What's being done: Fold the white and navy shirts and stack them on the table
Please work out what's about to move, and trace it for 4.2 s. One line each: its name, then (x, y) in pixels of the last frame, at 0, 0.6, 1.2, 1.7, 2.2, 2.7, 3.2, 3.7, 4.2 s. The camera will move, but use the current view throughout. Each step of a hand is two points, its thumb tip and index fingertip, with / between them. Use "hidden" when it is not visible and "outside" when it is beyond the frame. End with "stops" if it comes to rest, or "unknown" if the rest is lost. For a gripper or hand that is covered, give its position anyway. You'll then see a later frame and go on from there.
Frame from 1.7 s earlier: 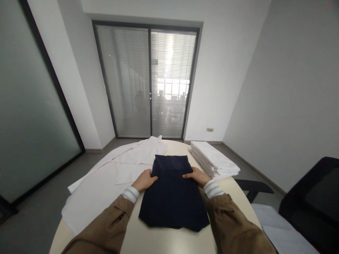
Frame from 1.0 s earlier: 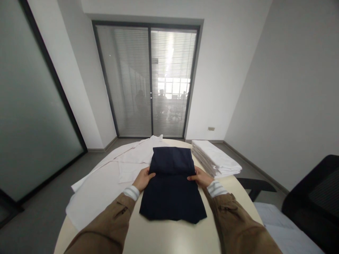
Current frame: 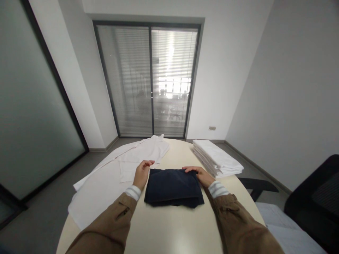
navy shirt: (174, 187) (173, 189) (173, 189) (173, 189) (172, 189) (170, 189) (172, 187) (175, 184) (186, 167)
left hand: (151, 167)/(151, 166) (169, 189)/(164, 171) (161, 181)/(159, 172) (158, 177)/(154, 168) (156, 173)/(153, 169) (156, 175)/(154, 168) (157, 170)/(156, 165) (163, 175)/(161, 167) (159, 174)/(159, 168)
right hand: (191, 178)/(186, 173) (174, 202)/(169, 176) (163, 188)/(163, 175) (164, 190)/(165, 175) unknown

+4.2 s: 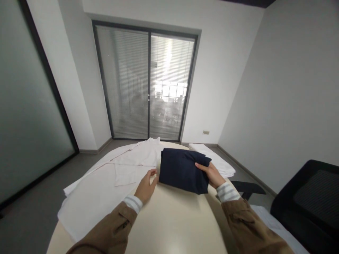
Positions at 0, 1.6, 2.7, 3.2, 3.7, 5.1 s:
navy shirt: (184, 170) hidden (212, 155) stops
white collared shirt: (112, 182) (116, 181) (148, 192) (161, 193) stops
left hand: (156, 177)/(156, 171) (152, 183)/(147, 175) (185, 224)/(188, 209) (139, 185)/(142, 180) (113, 182)/(110, 184) (142, 173)/(144, 174)

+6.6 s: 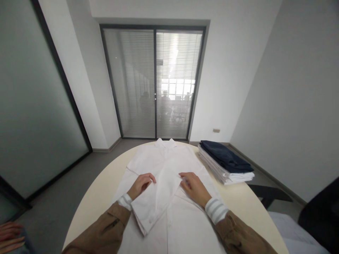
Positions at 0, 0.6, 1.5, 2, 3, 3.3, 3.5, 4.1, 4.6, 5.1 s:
left hand: (154, 178)/(155, 182) (146, 189)/(147, 179) (139, 190)/(144, 179) (143, 191)/(148, 177) (166, 202)/(170, 188) (165, 202)/(170, 189) (167, 207)/(170, 189) (160, 195)/(160, 182) (137, 173)/(136, 167) (131, 167)/(133, 165)
right hand: (182, 182)/(180, 175) (186, 183)/(181, 182) (195, 179)/(197, 181) (192, 178)/(192, 174) (182, 185)/(180, 172) (176, 180)/(176, 170) (166, 178)/(167, 169) (165, 183)/(167, 171) (169, 185)/(169, 172) (169, 189)/(165, 178)

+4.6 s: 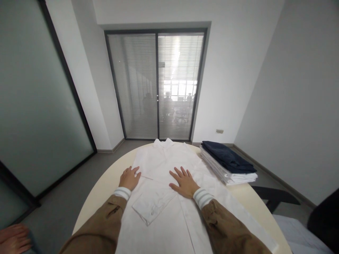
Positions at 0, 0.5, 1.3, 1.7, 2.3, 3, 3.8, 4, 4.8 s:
white collared shirt: (172, 193) (172, 193) (172, 193) (173, 194) (179, 193) (181, 194) stops
left hand: (140, 173)/(139, 167) (134, 167)/(136, 165) (136, 167)/(137, 165) (143, 164)/(143, 161) (161, 176)/(161, 165) (164, 174)/(163, 170) (170, 176)/(169, 176) (169, 180)/(170, 179) (179, 212)/(180, 212)
right hand: (171, 185)/(171, 172) (171, 189)/(167, 178) unknown

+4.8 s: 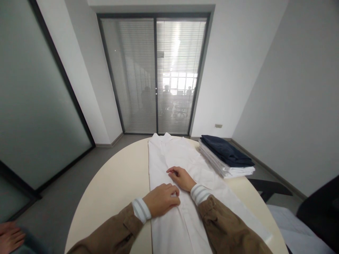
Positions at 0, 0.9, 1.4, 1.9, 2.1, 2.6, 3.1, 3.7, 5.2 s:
white collared shirt: (181, 188) (182, 188) (183, 188) (184, 189) (184, 190) (184, 184) (183, 179) (183, 180) (172, 192)
left hand: (177, 204)/(178, 205) (181, 206)/(181, 206) (173, 189)/(172, 176) (165, 176)/(166, 175) (155, 168)/(155, 163) (144, 154)/(145, 150) (143, 149)/(144, 149) (146, 148)/(146, 145) (166, 184)/(162, 170)
right hand: (170, 174)/(167, 173) (173, 173)/(169, 172) (172, 175)/(168, 168) (177, 187)/(169, 177) (180, 196)/(170, 178) (171, 188)/(169, 172) (172, 187)/(169, 170) (176, 179)/(169, 174) (180, 181)/(179, 170)

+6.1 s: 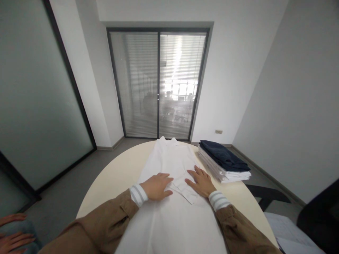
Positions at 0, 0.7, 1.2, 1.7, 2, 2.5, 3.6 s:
white collared shirt: (172, 193) (170, 194) (168, 191) (158, 190) (158, 190) (159, 190) (163, 191)
left hand: (171, 195)/(174, 181) (178, 206)/(183, 196) (175, 200)/(177, 189) (164, 178)/(167, 175) (166, 190)/(169, 181) (164, 191)/(167, 188) (166, 208)/(169, 209)
right hand: (187, 179)/(189, 170) (196, 174)/(194, 166) (189, 166)/(186, 157) (165, 169)/(167, 160) (164, 171)/(164, 161) (169, 171)/(164, 166) (167, 194)/(163, 176)

